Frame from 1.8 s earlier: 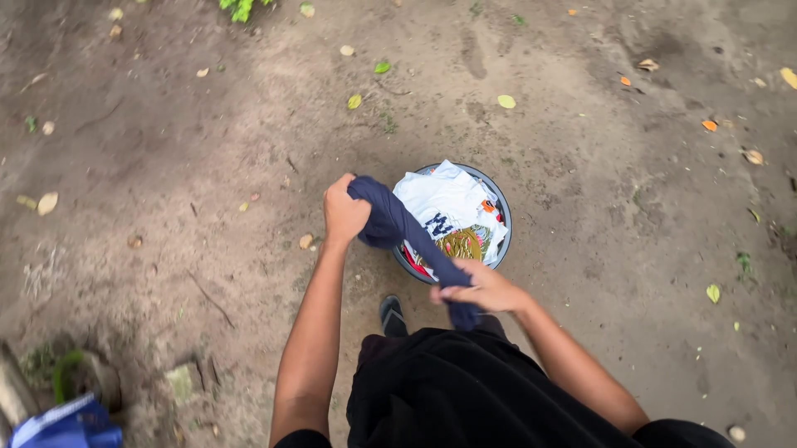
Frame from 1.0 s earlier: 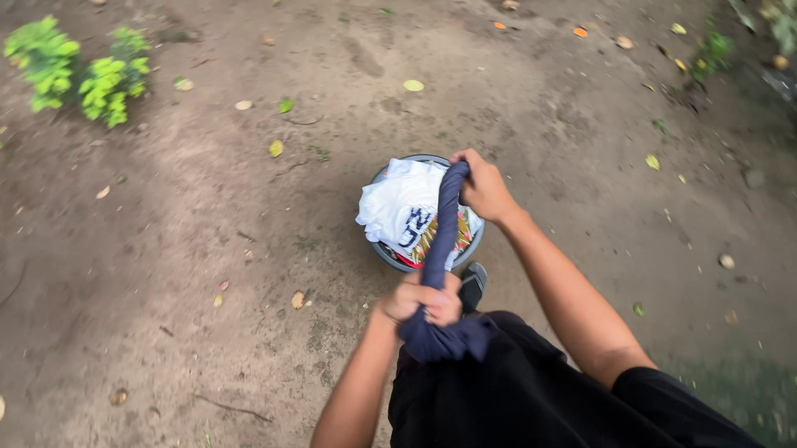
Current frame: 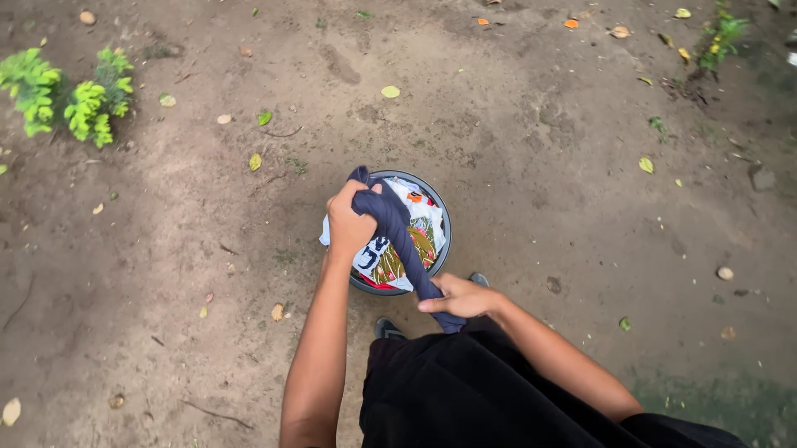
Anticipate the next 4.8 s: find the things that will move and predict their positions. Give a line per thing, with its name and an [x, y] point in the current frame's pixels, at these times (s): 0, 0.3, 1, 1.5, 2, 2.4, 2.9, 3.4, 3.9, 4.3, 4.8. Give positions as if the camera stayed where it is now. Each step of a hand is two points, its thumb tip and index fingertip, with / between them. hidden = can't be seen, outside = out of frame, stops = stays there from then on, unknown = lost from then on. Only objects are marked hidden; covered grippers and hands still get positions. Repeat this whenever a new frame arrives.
navy blue garment: [400, 236] [404, 221] [419, 223] [413, 194] [418, 218] [416, 204] [417, 231] [407, 203] [436, 189] [470, 244] [447, 205]
left hand: [379, 191]/[368, 196] [370, 237]/[361, 220] [412, 266]/[409, 260] [373, 179]/[376, 167] [396, 165]/[392, 165] [393, 235]/[386, 230] [416, 271]/[410, 269] [374, 194]/[375, 190] [400, 198]/[400, 193] [461, 265]/[454, 266] [426, 228]/[424, 228]
right hand: [424, 312]/[427, 305] [472, 236]/[476, 230] [460, 182]/[464, 168] [454, 255]/[443, 250] [434, 294]/[429, 290] [477, 205]/[481, 201] [451, 188]/[455, 178] [438, 268]/[438, 260] [493, 229]/[498, 215] [499, 189]/[499, 171] [525, 207]/[508, 201]

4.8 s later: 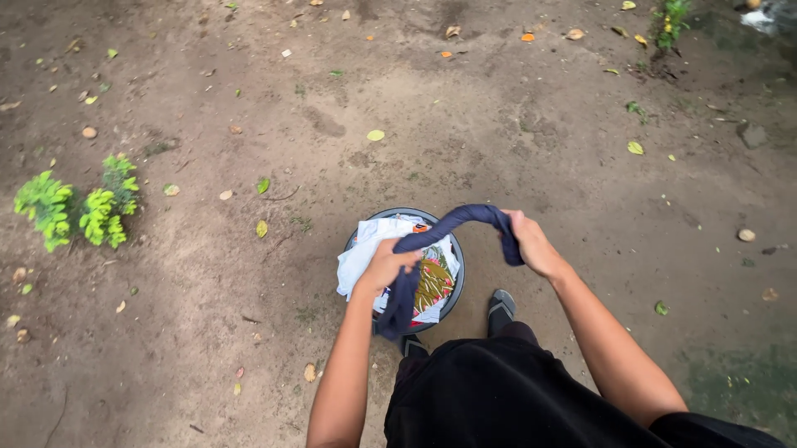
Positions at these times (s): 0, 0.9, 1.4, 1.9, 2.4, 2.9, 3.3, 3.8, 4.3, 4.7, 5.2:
navy blue garment: [436, 231] [447, 216] [484, 271] [452, 224] [456, 241] [428, 238] [465, 285] [435, 223] [459, 226] [438, 233] [437, 252]
left hand: [421, 257]/[420, 258] [415, 226]/[417, 221] [474, 294]/[470, 293] [428, 247]/[426, 248] [427, 222]/[432, 220] [415, 263]/[415, 262] [463, 320]/[456, 320] [409, 252]/[405, 247] [424, 216]/[428, 207] [411, 233]/[408, 225] [435, 281]/[433, 283]
right hand: [510, 219]/[493, 217] [502, 264]/[496, 262] [501, 214]/[496, 202] [508, 254]/[506, 247] [459, 303]/[448, 288] [493, 233]/[486, 220] [473, 217]/[468, 200] [488, 248]/[492, 241] [465, 308]/[457, 295] [466, 305]/[459, 295] [490, 214]/[488, 204]

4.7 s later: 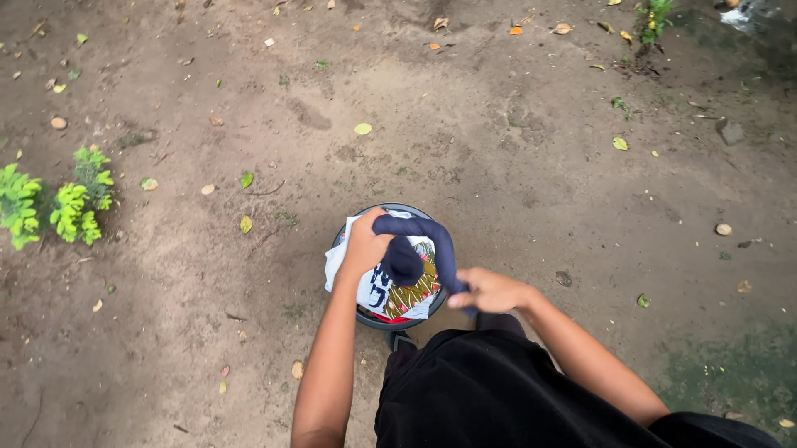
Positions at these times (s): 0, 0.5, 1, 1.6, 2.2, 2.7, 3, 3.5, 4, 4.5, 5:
navy blue garment: [421, 231] [420, 250] [396, 230] [401, 234] [413, 238] [391, 230] [391, 206] [427, 237] [434, 220] [463, 256] [437, 240]
left hand: [393, 231]/[390, 223] [418, 281]/[415, 282] [388, 258]/[386, 254] [386, 195]/[378, 203] [414, 263]/[412, 266] [389, 263]/[386, 264] [371, 225]/[367, 218] [405, 212]/[400, 208] [428, 246]/[420, 238] [467, 276]/[460, 278] [443, 240]/[441, 242]
right hand: [449, 303]/[442, 293] [472, 212]/[470, 202] [459, 239]/[459, 227] [411, 318]/[402, 289] [462, 196]/[462, 184] [464, 199]/[453, 199] [456, 250]/[443, 249] [454, 294]/[455, 286] [500, 199]/[499, 190] [482, 189]/[480, 178] [495, 181]/[503, 163]

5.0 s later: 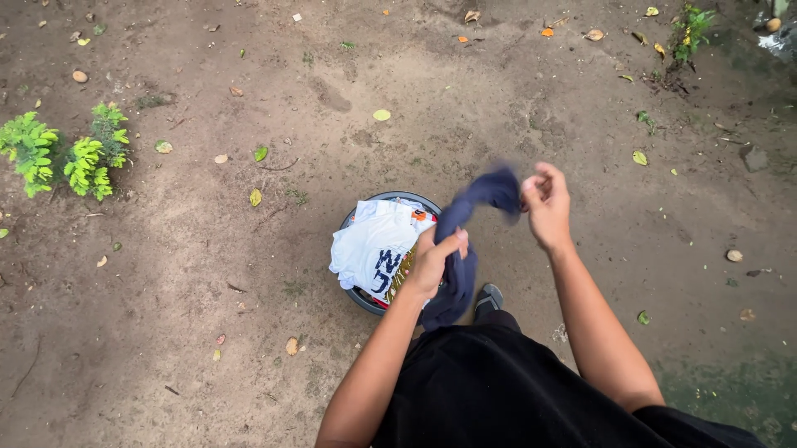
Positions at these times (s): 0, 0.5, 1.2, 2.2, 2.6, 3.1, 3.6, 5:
navy blue garment: [458, 236] [451, 233] [430, 243] [432, 226] [407, 238] [401, 245] [390, 228] [389, 224]
left hand: [464, 237]/[462, 239] [449, 208]/[451, 202] [389, 203]/[386, 222] [419, 246]/[418, 226] [384, 198]/[384, 196] [375, 195]/[374, 202] [352, 214]/[344, 202] [369, 161]/[386, 167]
right hand: [522, 184]/[532, 167] [465, 254]/[456, 228] [469, 234]/[460, 235] [461, 200]/[444, 203] [454, 214]/[445, 208] [460, 222]/[453, 196] [472, 194]/[474, 189] [404, 271]/[403, 235]

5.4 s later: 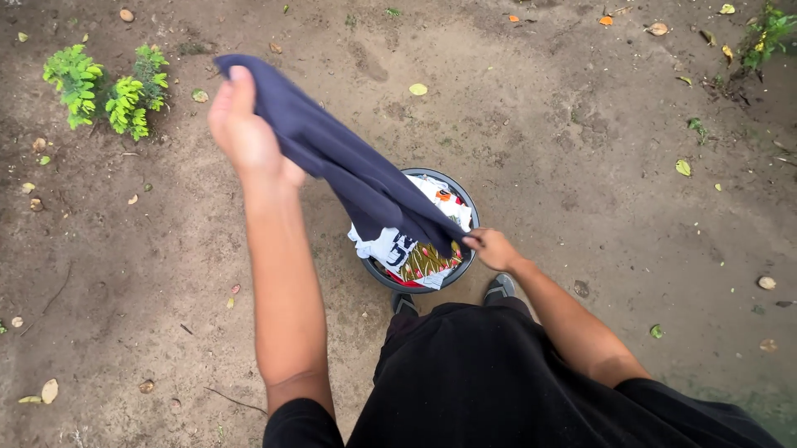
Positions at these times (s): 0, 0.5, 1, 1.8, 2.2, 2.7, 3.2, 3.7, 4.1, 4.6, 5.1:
navy blue garment: [349, 168] [405, 190] [440, 216] [431, 202] [442, 198] [446, 214] [456, 202] [471, 164] [478, 179] [518, 217] [463, 208]
left hand: [240, 66]/[264, 79] [317, 134]/[321, 137] [425, 230]/[413, 185] [432, 165]/[436, 156] [439, 163]/[442, 157] [461, 153]/[454, 156] [594, 280]/[592, 276] [495, 195]/[473, 189] [553, 246]/[543, 247] [571, 365]/[556, 352] [422, 145]/[418, 139]
right hand: [464, 240]/[466, 238] [462, 195]/[462, 211] [434, 151]/[426, 159] [432, 183]/[437, 147] [457, 175]/[450, 145] [457, 195]/[463, 178] [411, 166]/[428, 159] [431, 139]/[445, 142] [456, 127]/[462, 125] [461, 119]/[457, 114] [431, 173]/[438, 128]

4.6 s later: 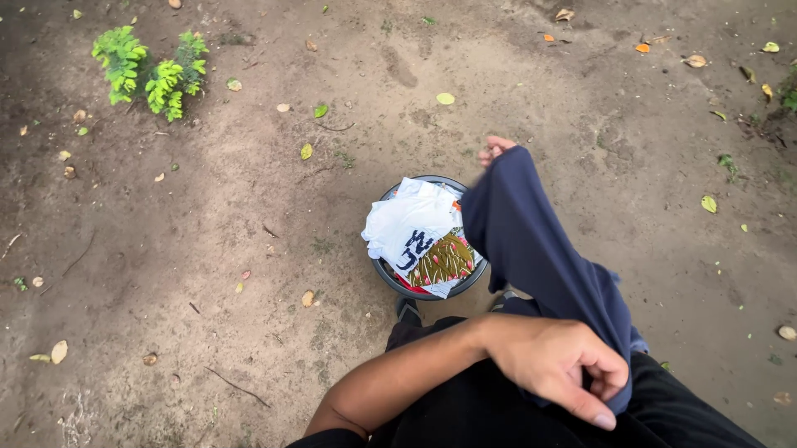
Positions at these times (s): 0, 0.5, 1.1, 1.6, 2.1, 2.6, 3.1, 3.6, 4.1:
navy blue garment: [548, 255] [493, 239] [491, 212] [435, 211] [481, 193] [493, 196] [475, 195] [412, 218] [411, 176]
left hand: [599, 423]/[582, 406] [458, 172]/[455, 166] [492, 281]/[481, 242] [392, 157]/[395, 146] [457, 202]/[452, 183] [381, 216]/[375, 202] [401, 160]/[425, 161] [403, 173]/[425, 173] [355, 188]/[366, 141]
right hand: [496, 146]/[491, 140] [464, 201]/[476, 156] [458, 193]/[459, 180] [457, 230]/[457, 215] [453, 194]/[456, 170] [620, 153]/[632, 147] [583, 178]/[587, 173] [445, 224]/[434, 209] [499, 158]/[496, 155]

